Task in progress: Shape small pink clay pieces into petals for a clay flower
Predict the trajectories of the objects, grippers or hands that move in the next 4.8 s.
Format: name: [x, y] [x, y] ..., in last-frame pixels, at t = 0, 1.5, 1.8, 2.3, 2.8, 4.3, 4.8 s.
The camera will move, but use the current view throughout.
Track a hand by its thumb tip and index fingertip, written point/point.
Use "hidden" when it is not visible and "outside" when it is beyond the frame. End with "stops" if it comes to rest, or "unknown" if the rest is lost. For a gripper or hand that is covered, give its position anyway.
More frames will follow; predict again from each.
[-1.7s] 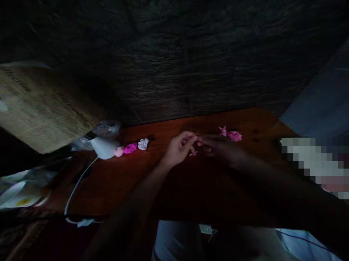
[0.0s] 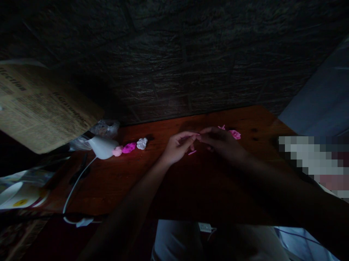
right hand: [195, 137]/[197, 136] [194, 138]/[195, 145] [195, 138]/[195, 144] stops

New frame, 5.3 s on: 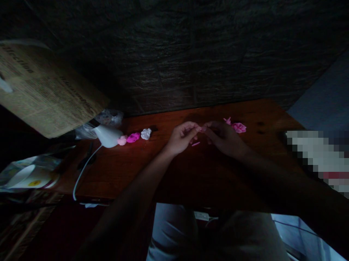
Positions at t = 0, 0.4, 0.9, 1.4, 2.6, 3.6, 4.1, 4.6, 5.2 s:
right hand: [199, 128]/[199, 133] [198, 129]/[198, 132] [200, 127]/[198, 131] [200, 128]/[197, 130] [201, 126]/[199, 129] [200, 128]/[197, 130] [201, 127]/[199, 128] [201, 128]/[201, 125] [202, 126]/[199, 125]

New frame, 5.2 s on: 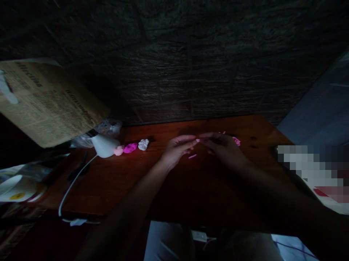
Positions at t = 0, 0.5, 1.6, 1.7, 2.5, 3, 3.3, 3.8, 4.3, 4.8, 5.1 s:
thin pink clay strip: [193, 157] [193, 157] [193, 157] [193, 157] [193, 157] [194, 155] [196, 146] [196, 139] stops
left hand: [198, 143]/[196, 137] [198, 142]/[196, 138] [199, 141]/[194, 135] [198, 142]/[195, 135] [197, 143]/[198, 146] [198, 157]/[198, 158] [199, 146]/[199, 148] [196, 140]/[197, 137] [199, 143]/[199, 137] stops
right hand: [198, 140]/[196, 138] [195, 141]/[195, 142] [196, 141]/[194, 142] [196, 142]/[194, 142] [197, 140]/[197, 145] [199, 138]/[198, 138] stops

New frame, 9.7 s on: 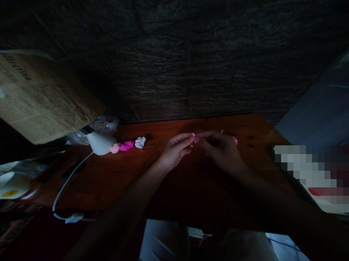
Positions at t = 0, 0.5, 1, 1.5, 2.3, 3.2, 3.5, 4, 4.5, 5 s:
small pink clay bud: [194, 135] [193, 135] [195, 136] [195, 136] [199, 135] [197, 151] stops
thin pink clay strip: [194, 136] [193, 137] [194, 137] [194, 136] [194, 140] [195, 156] stops
flat pink clay petal piece: hidden hidden hidden hidden [183, 139] [187, 135] [193, 139] [193, 141] [195, 142] [193, 140]
left hand: [195, 139]/[194, 136] [195, 140]/[194, 137] [197, 141]/[194, 137] [196, 140]/[194, 137] [185, 132]/[186, 134] [188, 140]/[186, 131] [196, 147]/[193, 136] [198, 146]/[193, 140] [194, 140]/[194, 136] [193, 142]/[191, 135]
right hand: [195, 138]/[193, 138] [195, 141]/[193, 140] [193, 139]/[192, 137] [195, 137]/[190, 137] [195, 138]/[193, 139] [200, 151]/[195, 153] [198, 140]/[194, 139] [198, 144]/[194, 141] [198, 139]/[196, 137] [195, 141]/[192, 141]

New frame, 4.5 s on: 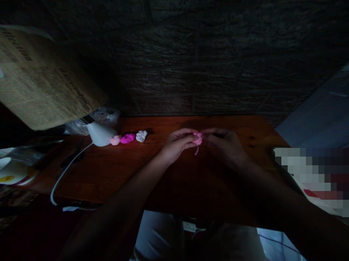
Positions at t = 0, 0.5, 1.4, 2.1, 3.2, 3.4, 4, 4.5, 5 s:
left hand: [197, 137]/[197, 132] [196, 138]/[194, 131] [196, 143]/[197, 142] [196, 137]/[198, 133] [198, 141]/[199, 141] [198, 141]/[199, 140] [198, 141]/[202, 139] [199, 141]/[203, 138] [200, 142]/[203, 137]
right hand: [201, 135]/[199, 134] [198, 137]/[194, 137] [212, 131]/[210, 134] [198, 136]/[197, 143] [196, 141]/[196, 144] [197, 142]/[197, 143] [197, 141]/[197, 144] stops

